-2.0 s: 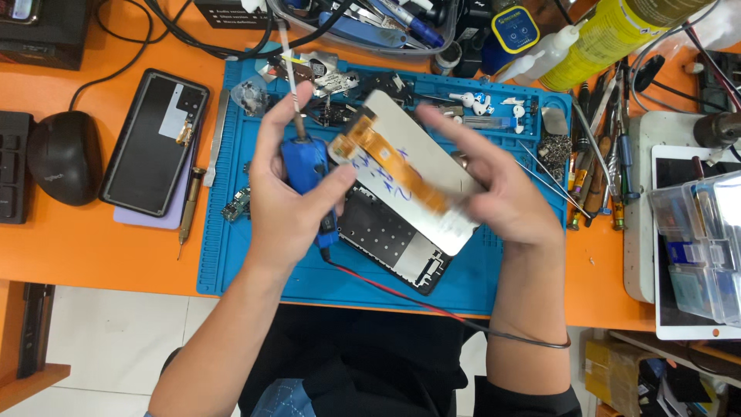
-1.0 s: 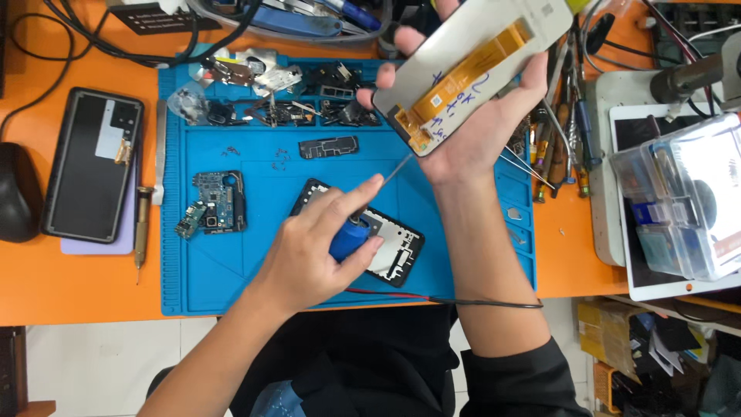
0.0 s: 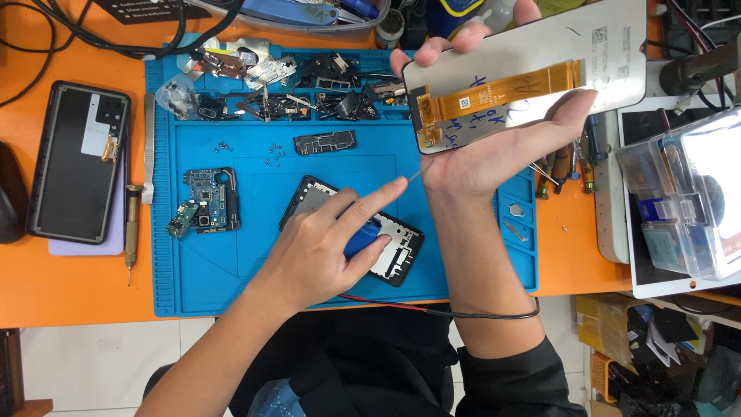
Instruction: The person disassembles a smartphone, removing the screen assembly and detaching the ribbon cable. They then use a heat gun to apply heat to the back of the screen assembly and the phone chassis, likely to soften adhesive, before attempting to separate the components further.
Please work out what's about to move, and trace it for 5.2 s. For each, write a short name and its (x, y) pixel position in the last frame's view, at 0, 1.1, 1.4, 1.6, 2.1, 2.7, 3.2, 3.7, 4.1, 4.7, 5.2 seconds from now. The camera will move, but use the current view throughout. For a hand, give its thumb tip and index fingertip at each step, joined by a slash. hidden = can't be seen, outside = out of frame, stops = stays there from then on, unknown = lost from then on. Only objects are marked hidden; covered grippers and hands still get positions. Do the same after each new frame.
phone screen assembly with orange ribbon cable: (524, 76) (517, 84) (513, 82) (511, 81) (506, 77) (484, 80) (479, 79) (475, 79) (476, 77) (409, 85) (390, 109)
blue corded tool with thin metal tip: (361, 237) (354, 235) (353, 235) (352, 235) (344, 231) (340, 230) (333, 223) (325, 219) (326, 221) (515, 283) (563, 224)
left hand: (389, 243)/(400, 187) (384, 239)/(389, 184) (383, 237)/(387, 182) (383, 239)/(387, 182) (375, 235)/(376, 177) (372, 234)/(371, 175) (365, 227)/(360, 165) (356, 219)/(346, 157) (359, 223)/(349, 162) (539, 276)/(533, 176) (633, 174)/(627, 127)
right hand: (592, 95)/(517, 14) (552, 86)/(515, 28) (549, 85)/(509, 24) (545, 82)/(507, 23) (537, 76)/(491, 25) (514, 72)/(461, 28) (509, 71)/(451, 29) (504, 69)/(438, 31) (504, 69)/(433, 30) (400, 84)/(366, 47) (380, 107)/(341, 93)

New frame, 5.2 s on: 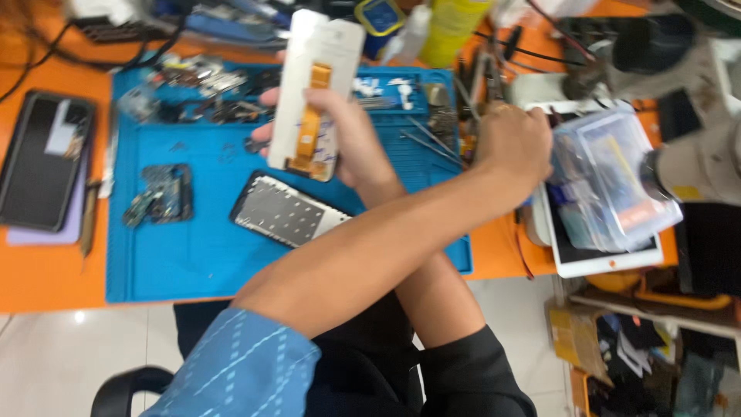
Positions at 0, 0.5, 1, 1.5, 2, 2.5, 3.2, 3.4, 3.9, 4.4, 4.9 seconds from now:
phone screen assembly with orange ribbon cable: (315, 95) (330, 87) (208, 168) (43, 192) (70, 164) (220, 57) (214, 63) (224, 68) (231, 80) (225, 76) (230, 85)
blue corded tool with thin metal tip: (470, 192) (508, 165) stops
black phone chassis with perforated metal plate: (295, 215) (295, 215) (295, 215) (290, 220) (305, 120) (347, 94) (400, 87) (403, 88) (394, 89) (386, 92) (380, 91)
left hand: (546, 163)/(534, 123) (471, 136)/(467, 169) (157, 246)/(237, 166) (15, 279)/(90, 190) (75, 249)/(110, 181) (213, 152)/(217, 93) (203, 156)/(199, 93) (208, 155)/(205, 95) (216, 154)/(206, 93) (208, 157)/(198, 91) (225, 160)/(202, 89)
right hand: (303, 91)/(275, 84) (341, 69)/(299, 45) (193, 172)/(154, 142) (275, 249)/(288, 182) (321, 95)/(292, 71) (377, 100)/(360, 15) (435, 122)/(420, 15) (438, 122)/(427, 17) (421, 129)/(419, 21) (409, 133)/(413, 22) (402, 134)/(405, 24)

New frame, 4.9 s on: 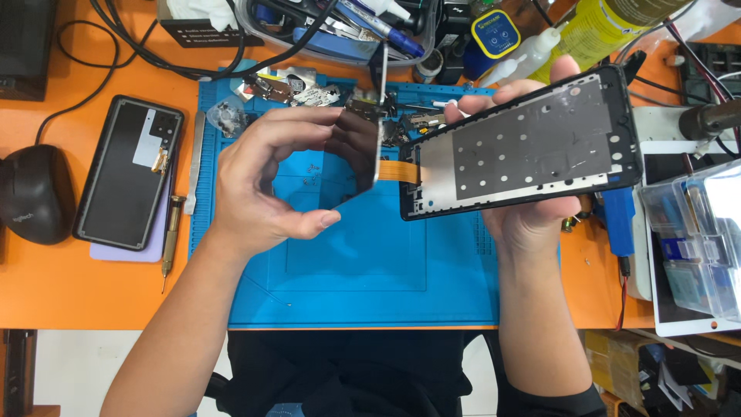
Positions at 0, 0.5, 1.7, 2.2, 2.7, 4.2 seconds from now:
phone screen assembly with orange ribbon cable: (359, 133) (361, 139) (400, 183) (403, 189) (404, 190) (360, 233)
black phone chassis with perforated metal plate: (520, 146) (461, 169) (461, 185) (463, 188) (473, 186) (427, 158)
left hand: (344, 215)/(328, 135) (352, 235)/(340, 151) (376, 246)/(363, 171) (376, 248)/(372, 187) (379, 254)/(371, 183) (542, 251)/(590, 251)
right hand: (568, 214)/(559, 69) (487, 251)/(495, 99) (439, 260)/(455, 128) (421, 262)/(437, 138) (447, 261)/(437, 135) (478, 117)/(401, 116)

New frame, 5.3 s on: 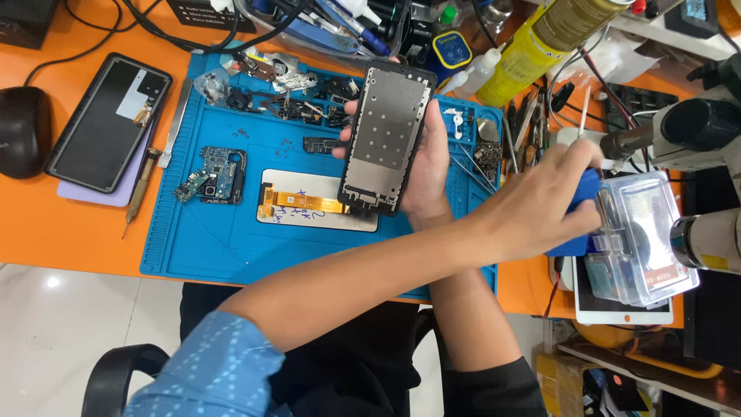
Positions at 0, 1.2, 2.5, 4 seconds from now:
blue corded tool with thin metal tip: (575, 214) (308, 190) (311, 187) (306, 181)
black phone chassis with perforated metal plate: (387, 138) (472, 89) (477, 96) (476, 97)
left hand: (592, 209)/(601, 166) (321, 202)/(354, 155) (324, 198)/(355, 151) (320, 190)/(349, 142)
right hand: (433, 103)/(356, 103) (472, 100)/(452, 71) (463, 107)/(445, 78) (452, 109)/(439, 81)

